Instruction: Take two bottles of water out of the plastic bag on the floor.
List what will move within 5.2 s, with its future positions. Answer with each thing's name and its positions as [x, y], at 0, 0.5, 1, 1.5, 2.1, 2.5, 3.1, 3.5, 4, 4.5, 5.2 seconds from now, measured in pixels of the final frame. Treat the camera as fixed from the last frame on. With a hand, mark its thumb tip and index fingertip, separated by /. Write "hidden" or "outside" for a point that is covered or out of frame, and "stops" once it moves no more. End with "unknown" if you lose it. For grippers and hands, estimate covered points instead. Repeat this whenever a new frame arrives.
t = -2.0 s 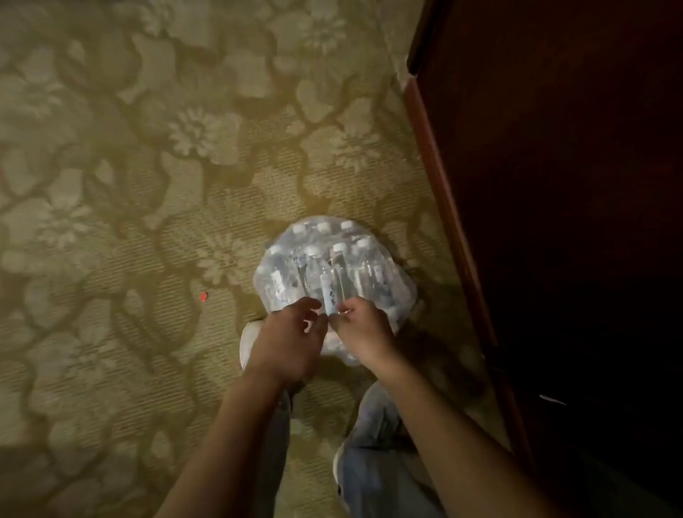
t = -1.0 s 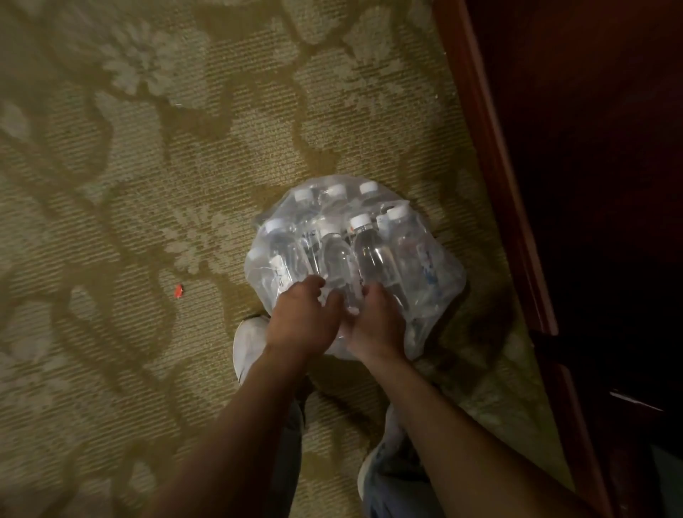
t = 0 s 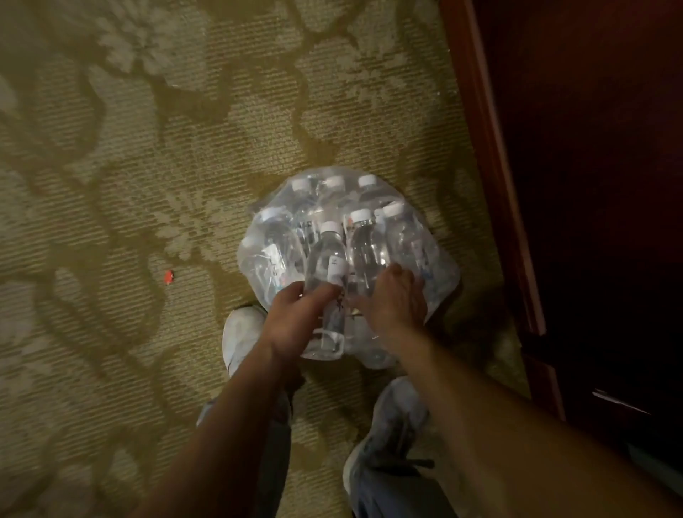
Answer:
clear water bottle with white cap: [326, 290] [313, 299] [318, 304] hidden hidden hidden hidden hidden hidden hidden hidden
clear water bottle with white cap: [368, 256] [367, 263] [379, 278] hidden hidden hidden hidden hidden hidden hidden hidden
left hand: [335, 286]/[336, 290] [342, 287]/[334, 295] [344, 295]/[321, 295] unknown
right hand: [350, 294]/[391, 270] [346, 295]/[372, 281] [374, 276]/[372, 291] unknown

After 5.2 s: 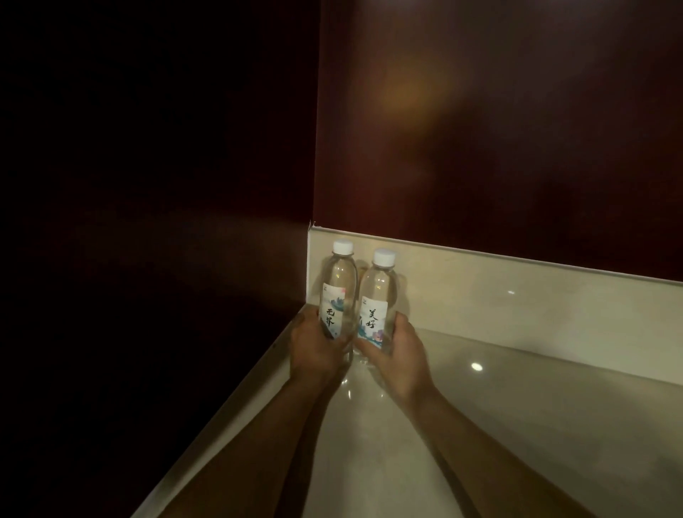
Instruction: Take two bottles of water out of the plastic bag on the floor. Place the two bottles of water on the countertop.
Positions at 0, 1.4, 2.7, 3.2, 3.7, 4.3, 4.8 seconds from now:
clear water bottle with white cap: [337, 299] [333, 276] [332, 275] [331, 280] [331, 280] hidden hidden
clear water bottle with white cap: [376, 307] [373, 281] [372, 281] [371, 286] [371, 286] hidden hidden
left hand: [353, 332]/[326, 313] [348, 308]/[320, 293] [335, 316]/[323, 310] [340, 334]/[325, 328] outside unknown
right hand: [353, 339]/[378, 317] [357, 308]/[378, 298] [362, 322]/[386, 314] [357, 337]/[365, 330] outside unknown

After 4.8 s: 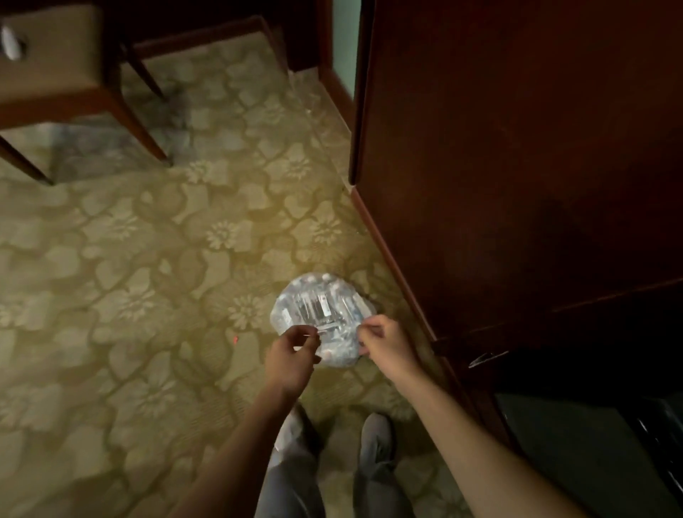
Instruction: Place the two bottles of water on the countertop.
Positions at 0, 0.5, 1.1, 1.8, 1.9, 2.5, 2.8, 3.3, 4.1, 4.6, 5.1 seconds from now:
clear water bottle with white cap: [350, 307] [350, 307] [350, 307] [346, 299] [342, 300] [305, 307] [311, 293] [286, 304] [296, 327] [324, 314] [548, 290]
clear water bottle with white cap: hidden hidden hidden hidden hidden hidden hidden hidden [322, 325] [359, 322] outside
left hand: [313, 334]/[320, 333] [303, 315]/[306, 314] [324, 302]/[327, 302] [342, 289]/[338, 293] [338, 290]/[333, 296] [306, 295]/[295, 300] [314, 294]/[311, 287] [295, 293]/[293, 301] [303, 306]/[298, 317] [329, 278]/[342, 306] [671, 315]/[607, 282]
right hand: [356, 329]/[354, 326] [320, 320]/[320, 320] [332, 318]/[342, 301] [338, 312]/[335, 307] [339, 313]/[335, 315] [310, 306]/[319, 289] [303, 293]/[310, 292] [316, 319]/[331, 309] [316, 324]/[325, 330] [344, 333]/[354, 319] [663, 338]/[664, 303]

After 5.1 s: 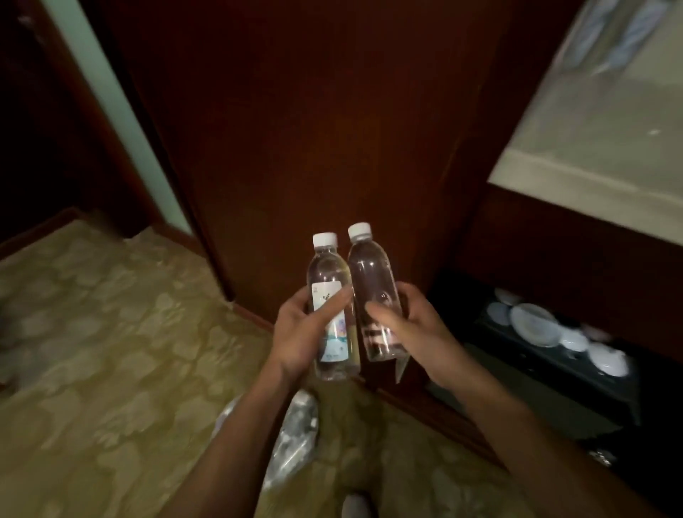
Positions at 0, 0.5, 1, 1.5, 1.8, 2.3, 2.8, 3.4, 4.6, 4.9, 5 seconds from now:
clear water bottle with white cap: [332, 308] [655, 210] outside outside outside outside outside [681, 35] stops
clear water bottle with white cap: [375, 294] outside outside outside outside outside outside outside stops
left hand: [354, 295]/[347, 291] outside/[676, 157] outside outside outside outside/[664, 79] [670, 79]/[652, 67] [680, 68]/[646, 66] [669, 73]/[641, 65] stops
right hand: [362, 303]/[372, 287] outside outside outside outside outside [682, 88]/outside [676, 86]/outside [681, 83]/outside stops

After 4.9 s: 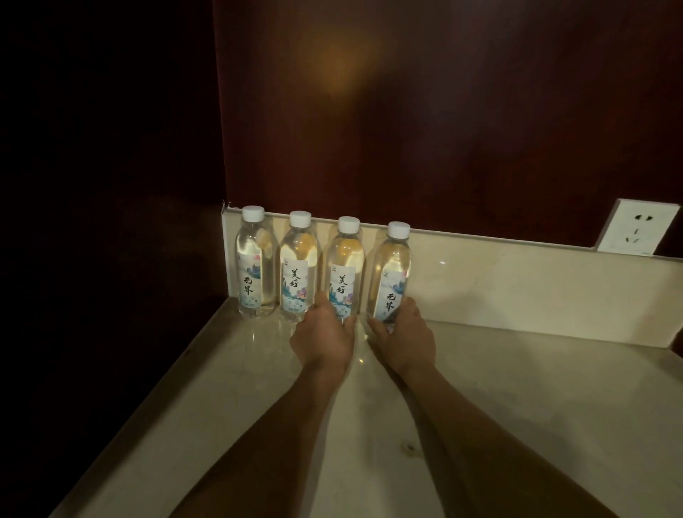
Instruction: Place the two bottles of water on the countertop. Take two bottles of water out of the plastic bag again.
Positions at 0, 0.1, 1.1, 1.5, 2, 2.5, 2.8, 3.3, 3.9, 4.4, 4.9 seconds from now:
left hand: [352, 312]/[327, 302] [352, 310]/[327, 302] [350, 316]/[331, 319] [331, 348]/[321, 345] outside unknown
right hand: [369, 315]/[394, 308] [369, 314]/[393, 307] [377, 307]/[406, 296] [357, 340]/[353, 344] outside unknown

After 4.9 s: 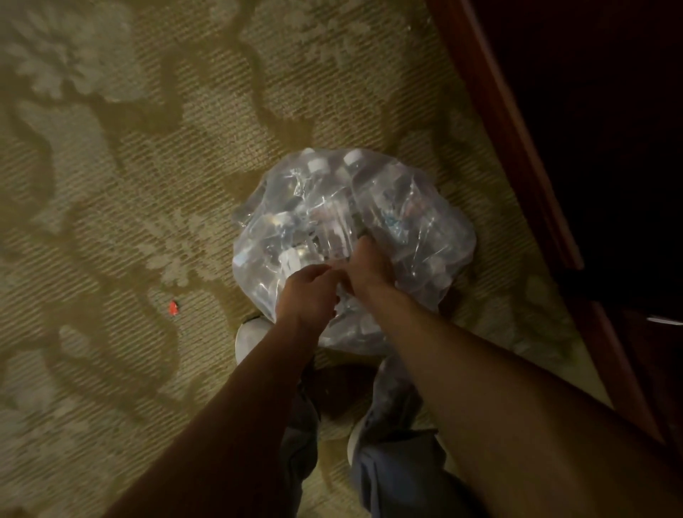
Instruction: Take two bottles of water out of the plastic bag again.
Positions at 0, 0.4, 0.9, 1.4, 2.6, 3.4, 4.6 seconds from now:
clear water bottle with white cap: [334, 214] [336, 259] [275, 302] [278, 296] hidden hidden hidden
left hand: [338, 275]/[353, 272] [339, 262]/[328, 268] [294, 282]/[304, 302] [272, 268]/[291, 295] unknown
right hand: [338, 253]/[354, 245] [331, 296]/[341, 309] [324, 273]/[324, 289] [289, 296]/[315, 282] unknown

